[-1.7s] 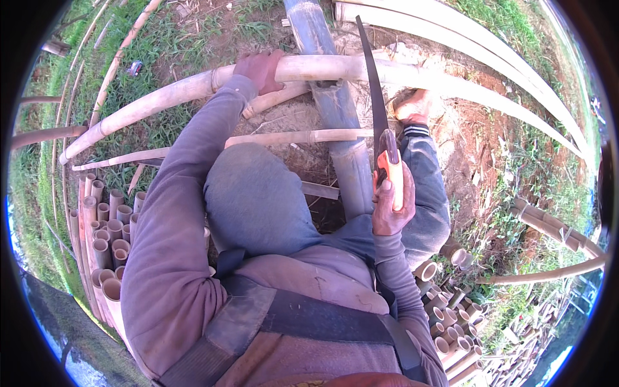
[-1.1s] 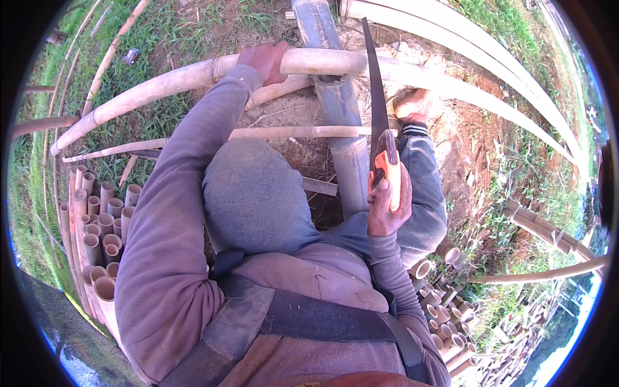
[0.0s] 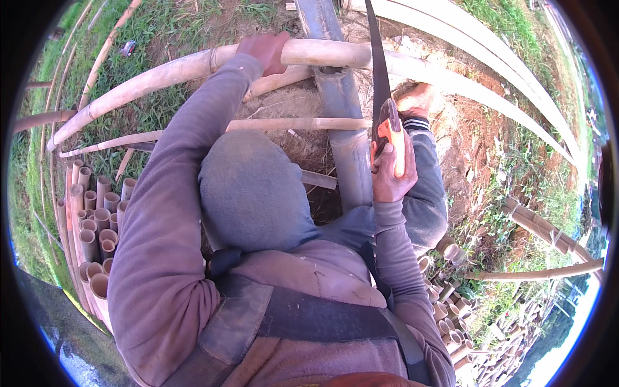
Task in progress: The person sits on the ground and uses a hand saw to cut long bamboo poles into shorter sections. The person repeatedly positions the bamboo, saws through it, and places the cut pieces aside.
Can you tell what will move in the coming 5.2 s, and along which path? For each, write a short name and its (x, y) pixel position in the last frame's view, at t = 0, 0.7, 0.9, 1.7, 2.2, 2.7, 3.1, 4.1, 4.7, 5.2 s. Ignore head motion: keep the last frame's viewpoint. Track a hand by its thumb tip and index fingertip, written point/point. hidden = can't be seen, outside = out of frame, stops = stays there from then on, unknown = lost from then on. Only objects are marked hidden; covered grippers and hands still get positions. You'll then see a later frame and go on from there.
hand saw with orange handle: (384, 102) (387, 148) (384, 93) (393, 144) (388, 139) (375, 65) (372, 73) (383, 114) (386, 98) (392, 149)
long bamboo pole: (331, 53) (331, 52) (335, 54) (324, 53) (323, 52) (313, 50) (313, 48) (331, 52) (325, 52) (325, 50)
left hand: (282, 64)/(282, 41) (279, 66)/(281, 42) (284, 67)/(286, 43) (235, 73)/(236, 46) (235, 73)/(236, 46) (228, 71)/(228, 45) (227, 68)/(226, 44) (231, 73)/(231, 48) (237, 71)/(238, 44) (234, 71)/(235, 43)
right hand: (391, 143)/(402, 129) (391, 192)/(400, 175) (387, 141)/(400, 127) (396, 193)/(411, 173) (394, 198)/(407, 179) (366, 107)/(387, 92) (363, 107)/(386, 91) (383, 158)/(398, 144) (393, 144)/(402, 130) (404, 209)/(414, 184)

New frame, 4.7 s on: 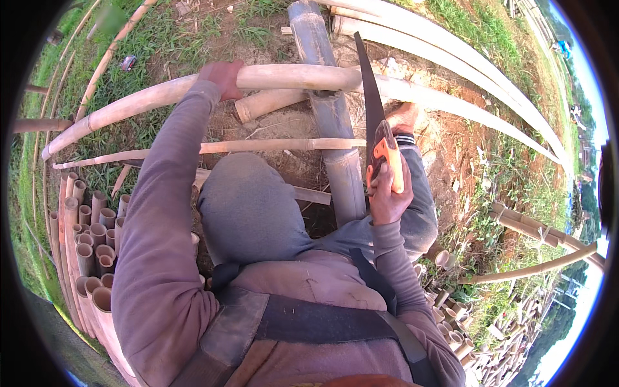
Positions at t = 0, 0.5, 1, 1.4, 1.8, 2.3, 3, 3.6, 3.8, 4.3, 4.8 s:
hand saw with orange handle: (376, 121) (382, 166) (380, 179) (376, 119) (372, 124) (373, 116) (365, 109) (371, 126) (366, 120) (369, 125) (369, 126)
long bamboo pole: (319, 77) (319, 76) (323, 79) (320, 78) (357, 85) (357, 85) (357, 85) (357, 85) (357, 85) (332, 80) (333, 79)
right hand: (383, 162)/(391, 149) (396, 218)/(404, 197) (388, 218)/(399, 201) (384, 162)/(396, 147) (377, 163)/(385, 149) (399, 145)/(407, 133) (425, 89)/(418, 83) (368, 168)/(384, 152) (367, 166)/(379, 151) (366, 171)/(380, 156) (367, 171)/(381, 157)

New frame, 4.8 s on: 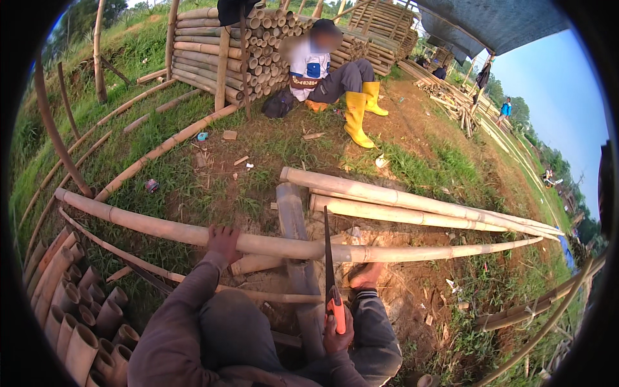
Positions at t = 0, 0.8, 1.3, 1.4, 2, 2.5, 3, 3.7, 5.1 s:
hand saw with orange handle: (331, 283) (329, 285) (326, 288) (327, 288) (331, 281) (334, 275) (333, 274) (335, 278) (335, 262)
long bamboo pole: (298, 250) (309, 250) (312, 255) (313, 254) (313, 249) (298, 249) (291, 246) stops
right hand: (330, 317)/(342, 306) (325, 317)/(339, 305) (323, 319)/(337, 309) (323, 319)/(337, 308) (326, 316)/(339, 304) (341, 304)/(354, 292) (338, 307)/(350, 298) (342, 307)/(352, 297) (341, 292)/(351, 283)

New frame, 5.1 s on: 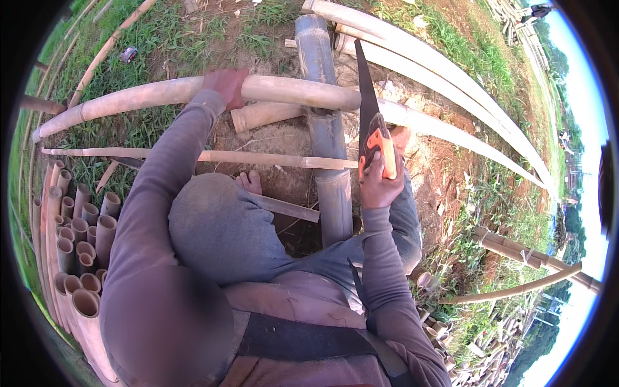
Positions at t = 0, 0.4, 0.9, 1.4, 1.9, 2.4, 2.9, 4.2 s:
hand saw with orange handle: (371, 118) (371, 180) (371, 188) (371, 193) (368, 188) (368, 178) (367, 166) (368, 119)
right hand: (376, 159)/(387, 149) (378, 230)/(392, 212) (377, 234)/(392, 215) (375, 241)/(385, 224) (374, 233)/(389, 215) (374, 225)/(385, 209) (375, 211)/(381, 207) (374, 148)/(375, 152)

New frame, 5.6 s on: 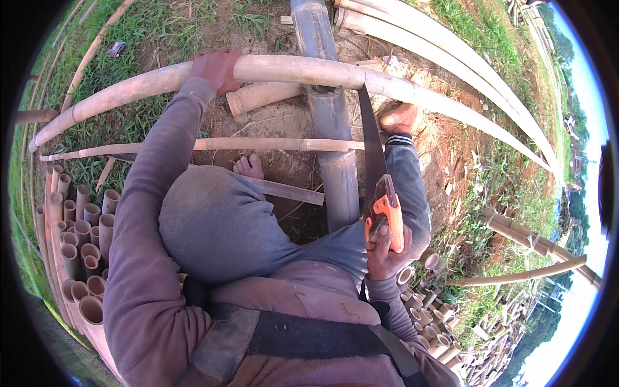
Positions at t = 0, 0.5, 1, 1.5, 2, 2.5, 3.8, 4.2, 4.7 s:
hand saw with orange handle: (377, 179) (368, 168) (372, 166) (356, 93) (365, 159) (361, 123) (352, 99) (392, 102) (372, 72)
long bamboo pole: (324, 72) (308, 67) (304, 67) (306, 77) (304, 75) (307, 68) (309, 68) (420, 105) (420, 105)
cut bamboo section: hidden hidden hidden hidden hidden hidden hidden (211, 80) (150, 105)
left hand: (232, 85)/(236, 58) (213, 91)/(213, 63) (209, 90)/(211, 61) (212, 103)/(210, 74) (209, 105)/(208, 75) (213, 90)/(217, 58) (216, 94)/(224, 65) (218, 88)/(211, 50) (123, 110)/(130, 114)
right hand: (383, 222)/(389, 216) (375, 219)/(379, 213) (380, 211)/(384, 206) (356, 128)/(361, 125) (370, 206)/(378, 198) (360, 160)/(370, 154) (353, 118)/(361, 119) (380, 144)/(397, 133) (374, 101)/(388, 76)

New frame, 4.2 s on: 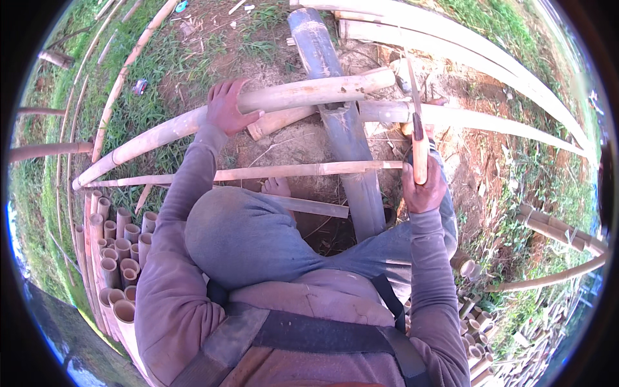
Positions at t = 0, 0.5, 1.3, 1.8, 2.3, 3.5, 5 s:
hand saw with orange handle: (418, 121) (400, 91) (399, 88) hidden hidden (410, 90) (479, 186)
long bamboo pole: (450, 117) (450, 117) (450, 117) (450, 117) (450, 117) (450, 117) (394, 121)
cut bamboo section: (247, 104) (195, 122) (147, 134) (116, 299) (158, 386) hidden hidden
left hand: (254, 110)/(245, 76) (168, 125)/(176, 129) (129, 153)/(138, 144) (120, 345)/(120, 324) outside/(160, 381) (96, 167)/(77, 130) (104, 142)/(88, 126)
right hand: (407, 165)/(424, 153) (404, 121)/(417, 94) (437, 35)/(438, 33) outside (123, 321)/(101, 279) (419, 124)/(428, 111) (464, 137)/(458, 140)

